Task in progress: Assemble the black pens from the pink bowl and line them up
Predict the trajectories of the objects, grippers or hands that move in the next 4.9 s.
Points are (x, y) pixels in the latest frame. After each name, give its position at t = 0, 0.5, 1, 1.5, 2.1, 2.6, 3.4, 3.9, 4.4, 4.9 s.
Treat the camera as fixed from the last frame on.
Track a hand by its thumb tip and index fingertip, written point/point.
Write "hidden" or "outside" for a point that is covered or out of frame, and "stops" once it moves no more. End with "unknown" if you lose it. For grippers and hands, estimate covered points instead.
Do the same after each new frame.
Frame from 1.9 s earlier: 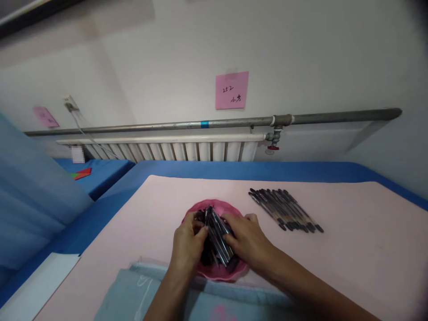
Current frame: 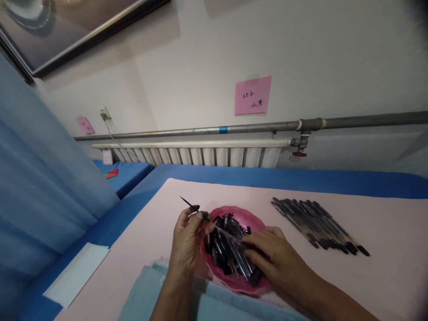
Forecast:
black pen with clear barrel: (231, 236) (232, 226) (256, 219) (252, 218) (261, 222) (267, 225) stops
left hand: (204, 210)/(198, 208) (222, 219)/(224, 216) (232, 252)/(237, 254) (234, 263)/(239, 256) (242, 249)/(233, 240) (244, 237)/(235, 235) (248, 240)/(239, 237) (246, 238)/(238, 237) stops
right hand: (246, 246)/(238, 247) (248, 242)/(240, 238) (255, 230)/(254, 229) (254, 232)/(253, 230) (256, 234)/(258, 232) (260, 231)/(260, 228) (259, 231)/(261, 229) (258, 229)/(254, 225) (258, 228)/(255, 227) (258, 227)/(257, 228)

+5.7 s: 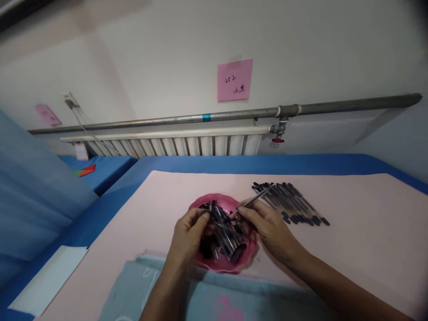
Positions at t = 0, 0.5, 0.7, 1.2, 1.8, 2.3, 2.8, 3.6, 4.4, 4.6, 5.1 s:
black pen with clear barrel: (253, 200) (250, 201) (251, 199) (250, 199) (252, 198) (250, 198) (250, 197) (216, 224) (216, 226) (216, 226) (220, 230)
left hand: (212, 214)/(212, 216) (200, 213)/(202, 217) (189, 209)/(191, 208) (190, 221)/(196, 220) (209, 248)/(207, 245) (207, 252)/(210, 250) (206, 248)/(208, 246) (193, 207)/(192, 204) (202, 209)/(199, 209) (202, 211)/(199, 212) (213, 218)/(210, 220)
right hand: (239, 206)/(238, 212) (239, 208)/(241, 214) (241, 205)/(244, 213) (241, 205)/(245, 214) (242, 203)/(246, 211) (240, 203)/(244, 211) (239, 204)/(243, 211) (224, 237)/(218, 240) (224, 239)/(222, 245) stops

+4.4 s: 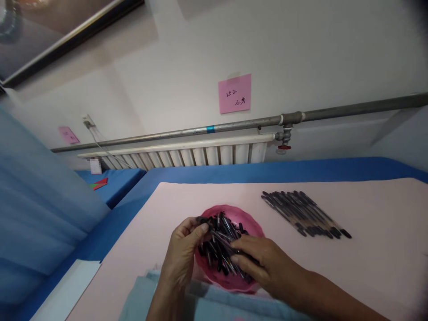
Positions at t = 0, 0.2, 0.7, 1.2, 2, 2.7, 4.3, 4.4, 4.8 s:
black pen with clear barrel: (225, 240) (224, 240) (229, 244) (211, 239) (208, 251) (220, 248) stops
left hand: (209, 223)/(207, 222) (209, 224)/(207, 225) (221, 231)/(218, 234) (207, 218)/(203, 219) (214, 220)/(215, 224) (228, 229)/(229, 233) (230, 228)/(228, 238) (232, 230)/(230, 238) (229, 227)/(228, 237)
right hand: (234, 254)/(232, 261) (234, 255)/(234, 264) (233, 253)/(234, 261) (244, 223)/(239, 228) (236, 227)/(238, 232) (229, 215)/(229, 212) (226, 223)/(228, 225) (226, 223)/(230, 226) (227, 225)/(226, 221)

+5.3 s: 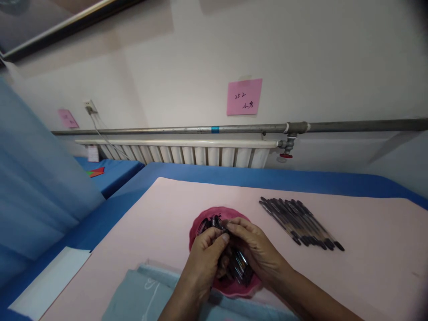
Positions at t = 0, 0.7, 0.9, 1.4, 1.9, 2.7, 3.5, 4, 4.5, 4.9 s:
black pen with clear barrel: (219, 246) (218, 245) (218, 245) (210, 244) (191, 241) (215, 245) (220, 242) (208, 247) (219, 231) (270, 219)
black pen cap: hidden hidden hidden hidden hidden (236, 214) (230, 222) hidden hidden hidden
left hand: (231, 230)/(227, 241) (229, 231)/(227, 239) (228, 234)/(229, 242) (218, 228)/(219, 235) (200, 216)/(197, 221) (224, 233)/(222, 239) (222, 225)/(226, 245) (210, 217)/(216, 231) (208, 218)/(215, 218) (206, 215)/(211, 219)
right hand: (228, 225)/(228, 224) (227, 226)/(227, 225) (227, 226)/(228, 227) (234, 217)/(231, 216) (241, 230)/(234, 232) (236, 217)/(232, 210) (229, 223)/(230, 230) (221, 244)/(223, 245) (230, 254)/(226, 249) (287, 233)/(285, 240)

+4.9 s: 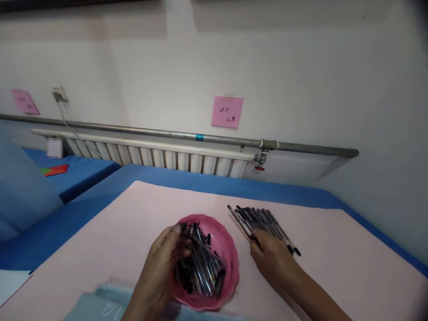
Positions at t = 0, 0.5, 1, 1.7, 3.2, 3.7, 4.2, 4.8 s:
black pen with clear barrel: hidden hidden (197, 245) (176, 247) (184, 252) (200, 251) (201, 252) (177, 243)
thin black ink refill: hidden hidden hidden hidden (210, 225) (227, 219) (217, 229) hidden
left hand: (183, 224)/(188, 227) (188, 233)/(190, 236) (189, 240)/(193, 236) (172, 220)/(170, 223) (194, 232)/(194, 235) (208, 246)/(211, 244) (209, 245)/(209, 251) (184, 225)/(182, 230)
right hand: (257, 240)/(255, 247) (232, 242)/(228, 249) (212, 257)/(202, 254) (218, 241)/(210, 243) (211, 234)/(212, 239) (225, 219)/(229, 219) (212, 239)/(211, 236) (221, 239)/(215, 244)

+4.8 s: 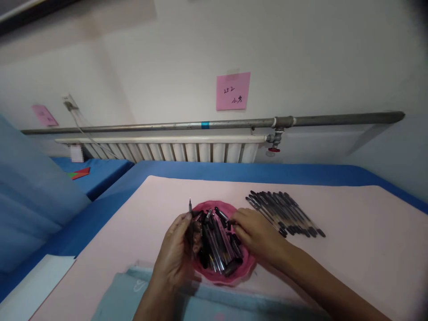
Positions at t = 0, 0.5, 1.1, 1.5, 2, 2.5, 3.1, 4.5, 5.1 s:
black pen with clear barrel: (191, 230) (192, 232) (212, 238) (218, 238) (218, 236) (216, 234) (239, 219) (238, 223) (240, 216)
small black pen tip: hidden hidden (236, 207) (231, 214) (224, 222) hidden hidden hidden hidden
black pen end cap: hidden hidden hidden hidden hidden hidden hidden (201, 225) (210, 227)
left hand: (196, 213)/(195, 218) (197, 213)/(197, 220) (221, 229)/(225, 232) (225, 232)/(229, 237) (227, 233)/(224, 227) (225, 236)/(222, 220) (201, 250)/(207, 250) (209, 228)/(207, 227) (219, 232)/(212, 229)
right hand: (236, 224)/(230, 229) (238, 236)/(233, 241) (240, 205)/(242, 203) (231, 216)/(233, 215) (225, 226)/(225, 214) (220, 234)/(216, 229) (240, 205)/(242, 210) (240, 211)/(242, 212) (245, 210)/(246, 209)

